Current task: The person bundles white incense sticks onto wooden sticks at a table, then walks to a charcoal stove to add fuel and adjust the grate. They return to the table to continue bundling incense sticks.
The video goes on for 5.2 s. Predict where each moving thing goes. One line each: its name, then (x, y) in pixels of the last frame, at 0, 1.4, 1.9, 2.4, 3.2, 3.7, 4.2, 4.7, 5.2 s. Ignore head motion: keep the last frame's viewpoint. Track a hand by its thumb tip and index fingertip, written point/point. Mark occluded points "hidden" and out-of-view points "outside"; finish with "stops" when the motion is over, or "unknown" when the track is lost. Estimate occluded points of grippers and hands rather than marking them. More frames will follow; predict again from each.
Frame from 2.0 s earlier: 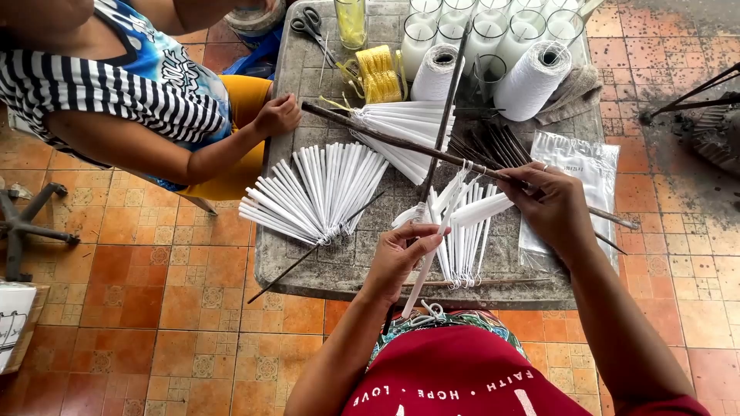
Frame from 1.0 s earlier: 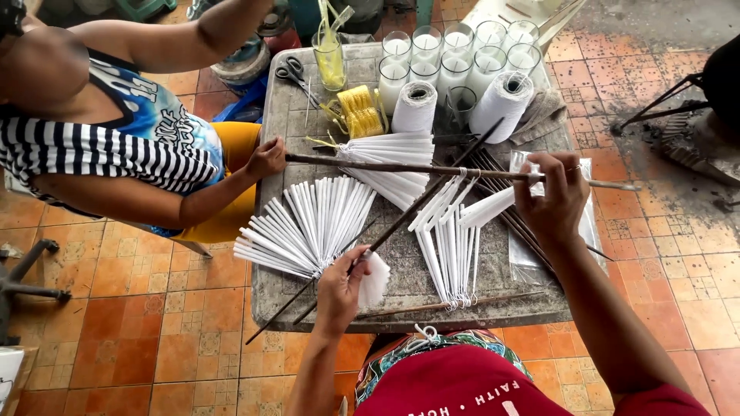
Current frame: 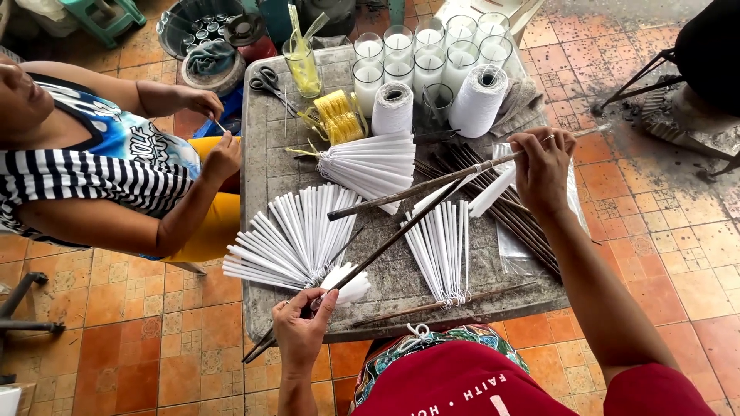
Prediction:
thick wooden stick with a few white candles: (465, 173) (467, 209) (455, 189) (442, 187) (452, 223) (451, 254) (439, 245) (458, 294) (455, 288)
thin wooden stick with many white candles: (364, 263) (247, 221) (294, 279) (307, 284) (335, 274) (335, 274) (335, 274) (335, 274) hidden
left hand: (337, 297)/(328, 296) (274, 228)/(264, 214) (311, 282)/(304, 275) (344, 277)/(342, 275) (455, 269)/(454, 264) (500, 247)/(494, 250) (427, 243)/(425, 226) (465, 294)/(465, 291) (486, 273)/(479, 262)
right hand: (514, 141)/(511, 143) (494, 240)/(485, 238) (486, 225)/(484, 223) (487, 231)/(488, 221) (525, 235)/(502, 214) (508, 248)/(489, 234) (485, 236)/(479, 234) (481, 291)/(478, 287) (525, 231)/(546, 204)

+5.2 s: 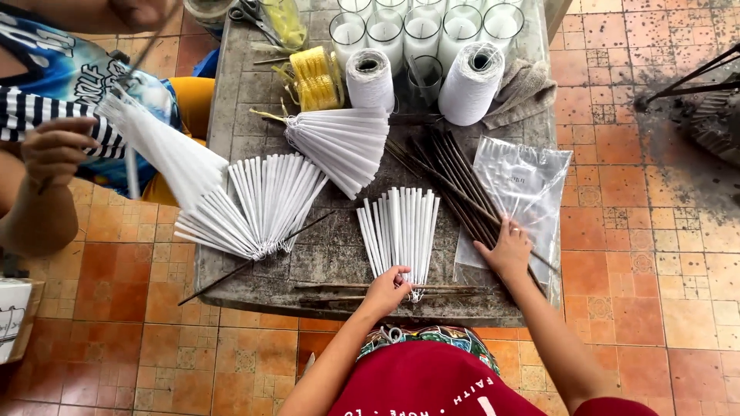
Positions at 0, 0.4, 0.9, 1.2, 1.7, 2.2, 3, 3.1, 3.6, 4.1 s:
bundle of dark wooden sticks: (474, 202) (469, 200) (505, 205) (577, 174) (504, 235) (505, 234) outside outside outside outside
left hand: (410, 288)/(409, 273) (419, 277)/(418, 263) (501, 255)/(469, 206) (549, 222)/(543, 202) (553, 248)/(541, 223) (580, 262)/(566, 255) outside outside outside unknown
right hand: (474, 246)/(506, 221) (481, 249)/(493, 242) (497, 255)/(506, 247) (471, 235)/(475, 228) (445, 225)/(449, 221) (509, 248)/(514, 247) outside outside outside outside

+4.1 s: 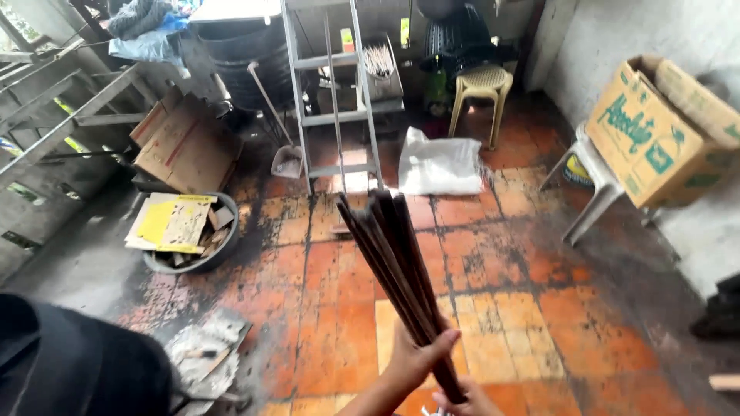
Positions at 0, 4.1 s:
left hand: (457, 330)/(449, 333) (373, 252)/(377, 251)
right hand: (435, 396)/(447, 403) (346, 166)/(342, 169)

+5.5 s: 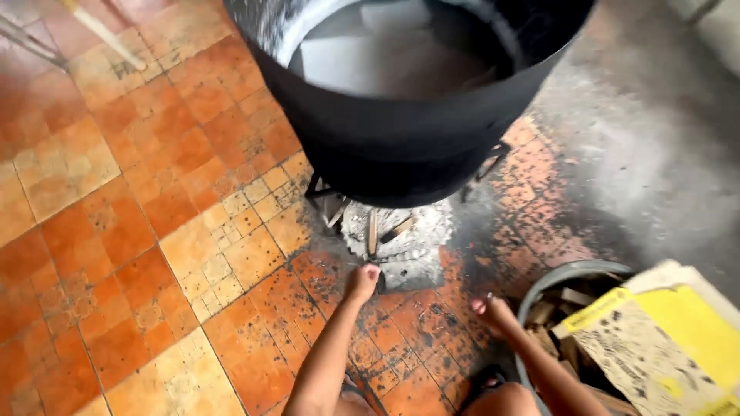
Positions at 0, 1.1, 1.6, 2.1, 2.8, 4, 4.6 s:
pale charred piece of firewood: (372, 232) (366, 235) (369, 225) (380, 206) hidden hidden hidden
brown firewood piece with burnt tip: (398, 229) (416, 230) (430, 236) (429, 230) hidden hidden hidden
flat gray square board: (598, 415) (598, 415) (598, 415) (598, 415) (598, 415) (598, 415) (575, 397)
left hand: (374, 269)/(375, 268) (365, 231)/(357, 224) (359, 240)/(358, 243) (382, 214)/(381, 214) (386, 244)/(381, 239) (536, 329)/(542, 329) (511, 303)/(515, 300)
right hand: (473, 311)/(470, 303) (437, 227)/(438, 227) (453, 244)/(455, 247) (439, 249)/(444, 247) (415, 218)/(423, 203) (556, 322)/(557, 317) (590, 404)/(605, 408)

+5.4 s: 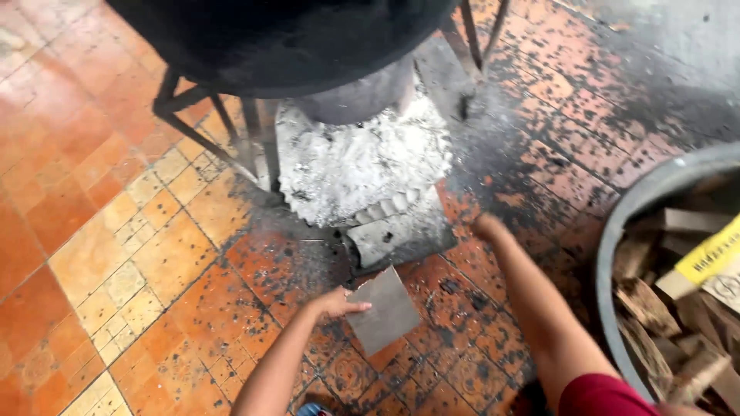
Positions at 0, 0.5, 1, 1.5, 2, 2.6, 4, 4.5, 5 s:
flat gray square board: (383, 311) (370, 246) (338, 262) (352, 290) (381, 211) (469, 58) hidden hidden hidden
ash-covered metal tray: (370, 179) (374, 180) (359, 181) (372, 214) (366, 194) (366, 194) (366, 194) (366, 194) (375, 200)
round clay stove: (356, 98) (361, 101) (350, 97) (361, 117) (356, 103) (356, 103) (356, 103) (356, 103) (363, 103)
left hand: (367, 299)/(359, 298) (365, 256)/(356, 259) (341, 269)/(340, 276) (356, 295)/(360, 297) (351, 211)/(352, 207) (345, 153)/(359, 160) (350, 191)/(354, 187) (377, 206)/(379, 203) (374, 285)/(382, 292)
right hand: (477, 231)/(482, 227) (440, 206)/(447, 220) (421, 230)/(423, 246) (447, 246)/(443, 274) (436, 169)/(425, 184) (515, 92)/(511, 93) (471, 137)/(479, 127) (466, 201)/(469, 197) (446, 261)/(446, 278)

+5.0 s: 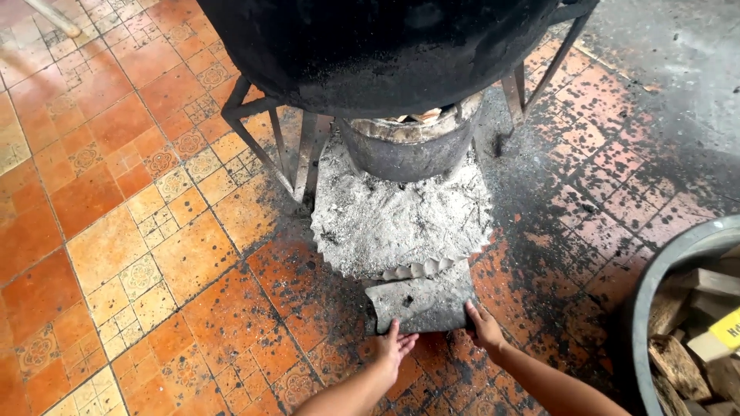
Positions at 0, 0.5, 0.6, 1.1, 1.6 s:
ash-covered metal tray: (407, 237) (405, 228) (407, 234) (404, 228) (402, 184)
left hand: (395, 321)/(401, 329) (397, 315)/(403, 324) (384, 314)/(373, 328) (354, 321)/(365, 342) (367, 274)/(372, 281)
right hand: (468, 304)/(467, 322) (468, 298)/(472, 319) (468, 301)/(463, 314) (457, 293)/(459, 299) (453, 245)/(462, 252)

